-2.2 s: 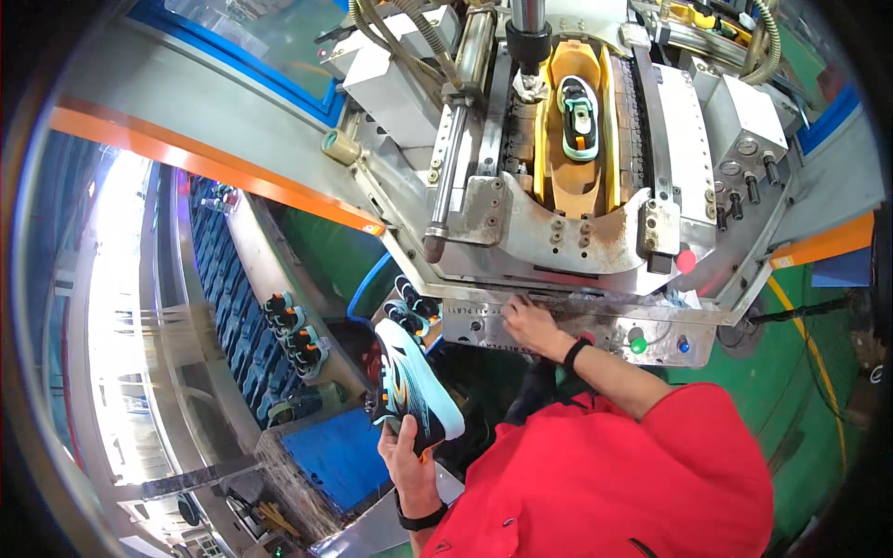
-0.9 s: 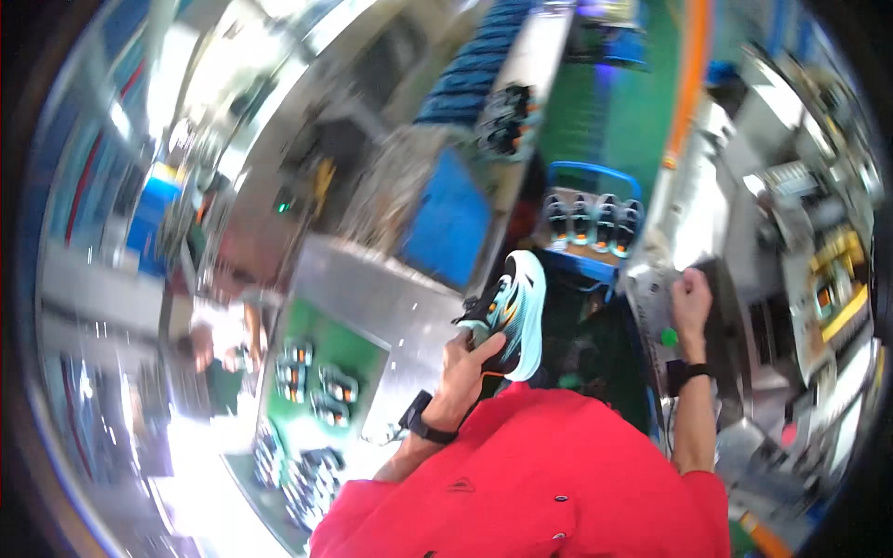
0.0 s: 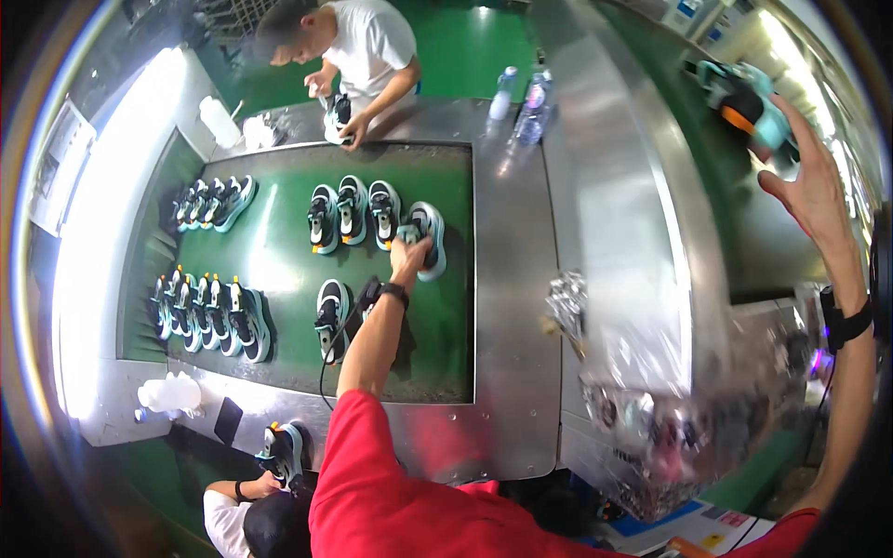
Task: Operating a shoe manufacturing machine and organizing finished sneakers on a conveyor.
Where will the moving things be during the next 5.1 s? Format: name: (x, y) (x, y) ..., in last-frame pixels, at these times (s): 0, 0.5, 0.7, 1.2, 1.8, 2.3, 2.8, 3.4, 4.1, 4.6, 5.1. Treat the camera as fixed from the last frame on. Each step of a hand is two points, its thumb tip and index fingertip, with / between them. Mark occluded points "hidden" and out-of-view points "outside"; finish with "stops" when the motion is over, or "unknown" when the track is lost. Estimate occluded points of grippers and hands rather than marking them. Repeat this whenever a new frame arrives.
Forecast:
black and turquoise sneaker: (423, 239) (407, 204) stops
black and turquoise sneaker: (746, 106) (817, 152) hidden outside outside outside outside outside hidden hidden hidden
black and turquoise sneaker: hidden hidden hidden outside outside outside outside outside (430, 405) (395, 316) (394, 315)
black and turquoise sneaker: (801, 137) (801, 137) (801, 137) (801, 137) (801, 137) (801, 137) (801, 137) (801, 137) (801, 137) (801, 137) (824, 231)
left hand: (429, 241)/(415, 238) (495, 375)/(494, 365) (597, 482)/(614, 461) outside outside outside outside outside (427, 399)/(418, 391) (415, 345)/(387, 329) (413, 354)/(385, 338)
right hand: (784, 177)/(781, 108) (840, 174)/(845, 157) unknown

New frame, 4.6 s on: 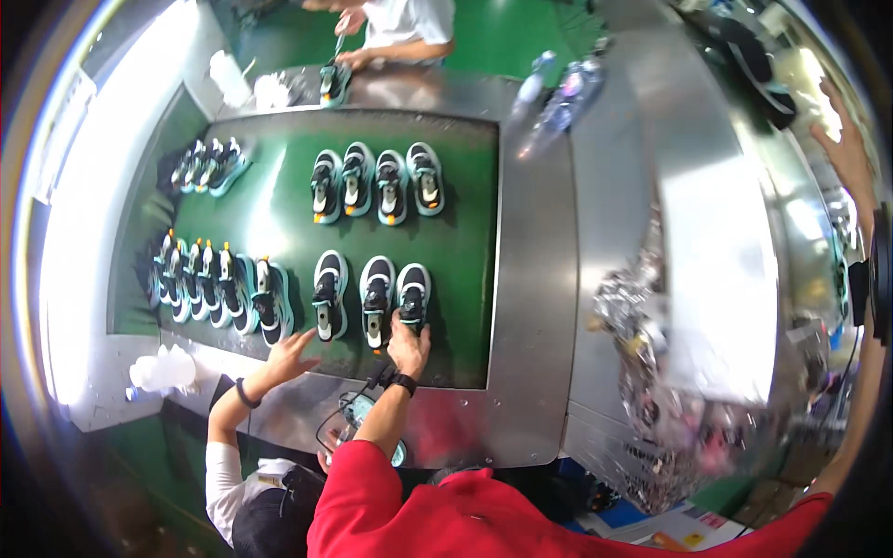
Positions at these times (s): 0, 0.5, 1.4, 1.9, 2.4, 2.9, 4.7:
black and turquoise sneaker: (412, 299) (411, 302) (391, 306) stops
black and turquoise sneaker: (751, 67) (827, 201) hidden outside outside outside hidden
black and turquoise sneaker: hidden hidden hidden hidden outside outside (494, 436)
left hand: (426, 328)/(398, 310) (424, 337)/(396, 320) (653, 492)/(657, 485) outside outside outside (468, 415)/(449, 388)
right hand: (819, 117)/(823, 80) (745, 50)/(748, 44) unknown

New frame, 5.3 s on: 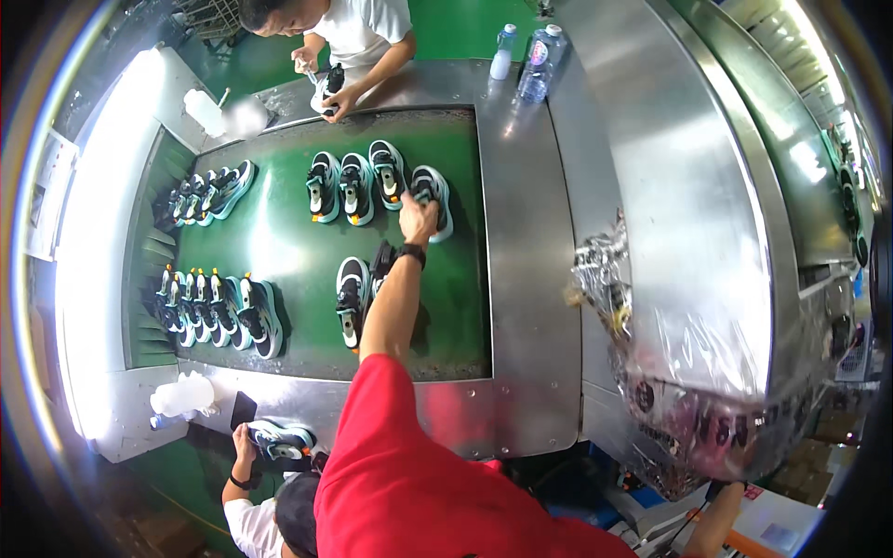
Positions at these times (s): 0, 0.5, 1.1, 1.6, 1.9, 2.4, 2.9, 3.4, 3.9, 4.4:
black and turquoise sneaker: (430, 201) (413, 185) stops
black and turquoise sneaker: hidden hidden hidden (873, 268) (873, 268) (857, 218) (872, 230) hidden (749, 456) (740, 439)
left hand: (432, 206)/(409, 198) (566, 401)/(567, 375) (703, 483)/(704, 450) (860, 254)/(868, 220) (848, 185)/(848, 156) (843, 161)/(829, 132) (835, 127)/(809, 109) unknown
right hand: (753, 418)/(758, 410) (760, 416)/(760, 406) (719, 458)/(720, 455) (748, 415)/(750, 421) (741, 419)/(743, 424) (739, 432)/(745, 430) (746, 426)/(749, 430) (758, 436)/(773, 415) (713, 460)/(748, 435) (735, 451)/(766, 419)

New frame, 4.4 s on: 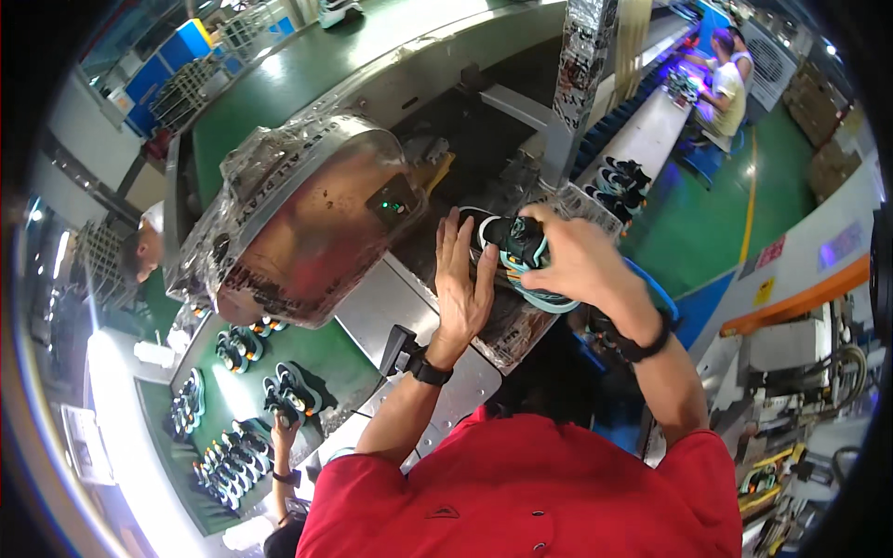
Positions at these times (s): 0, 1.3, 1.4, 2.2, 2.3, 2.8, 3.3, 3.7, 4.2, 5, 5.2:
black and turquoise sneaker: (519, 257) outside outside (752, 478) (750, 475) (764, 484) (764, 484) hidden hidden hidden hidden
black and turquoise sneaker: hidden (769, 490) (767, 488) (731, 466) (714, 437) (639, 438) (497, 443) (341, 383) (316, 368) hidden hidden
black and turquoise sneaker: hidden hidden hidden hidden hidden (402, 15) (402, 15) (402, 15) outside (695, 232) (696, 402)
left hand: (491, 249)/(472, 221) (759, 488)/(761, 469) (757, 489)/(760, 467) (721, 473)/(723, 452) (702, 455)/(706, 431) (622, 459)/(623, 444) (496, 455)/(491, 449) (343, 388)/(340, 391) (338, 380)/(318, 383) (460, 309)/(526, 275) (653, 389)/(694, 410)
right hand: (534, 270)/(537, 210) outside outside (766, 478)/(766, 487) (762, 472)/(764, 481) (688, 463)/(693, 459) (675, 431)/(677, 427) (676, 147)/(666, 114) outside (784, 79)/(756, 58) (792, 354)/(776, 329)

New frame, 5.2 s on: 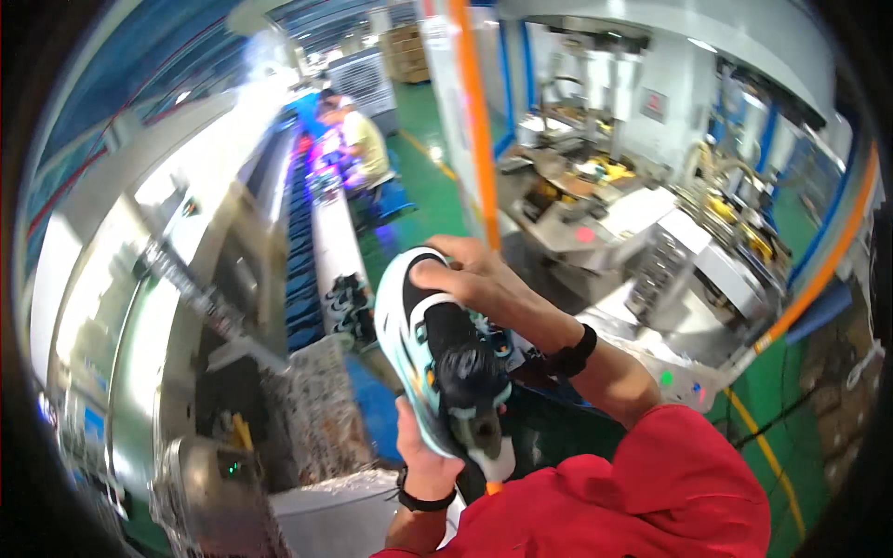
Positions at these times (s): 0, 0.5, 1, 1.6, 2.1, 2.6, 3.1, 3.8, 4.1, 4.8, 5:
black and turquoise sneaker: hidden (735, 242) (673, 237) (653, 238) (535, 327) (533, 446) outside outside outside outside outside
black and turquoise sneaker: (444, 360) (666, 298) (749, 317) (675, 251) (653, 237) (654, 240) hidden hidden hidden hidden hidden
black and turquoise sneaker: hidden hidden hidden hidden hidden hidden (129, 313) (129, 313) (82, 412) (141, 322) (305, 304)
left hand: (395, 400)/(454, 362) (672, 305)/(648, 284) (678, 258)/(655, 251) (629, 278)/(622, 275) (510, 393)/(493, 386) (522, 472)/(512, 470) outside outside outside (371, 523)/(363, 490) (341, 415)/(311, 389)
right hand: (413, 270)/(409, 271) (682, 307)/(684, 290) (758, 316)/(769, 309) (679, 231)/(690, 231) (642, 244)/(644, 232) (575, 356)/(573, 354) (405, 292)/(391, 283) unknown

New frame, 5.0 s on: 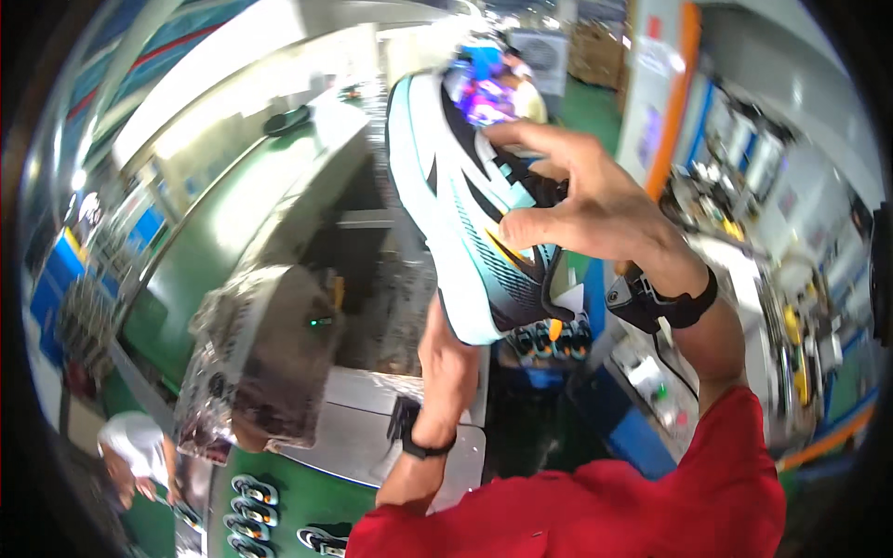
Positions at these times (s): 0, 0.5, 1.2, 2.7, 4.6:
black and turquoise sneaker: hidden (795, 333) (751, 310) (579, 446) (315, 535)
black and turquoise sneaker: (474, 209) (698, 334) (786, 416) (743, 313) hidden
black and turquoise sneaker: (286, 120) (286, 120) (286, 120) (286, 120) (150, 261)
left hand: (488, 316)/(451, 284) (714, 349)/(711, 322) (738, 331)/(731, 315) (551, 470)/(542, 466) (355, 530)/(344, 545)
right hand: (504, 231)/(479, 146) (738, 347)/(744, 332) (796, 410)/(806, 406) (635, 382)/(635, 380) (155, 240)/(148, 226)

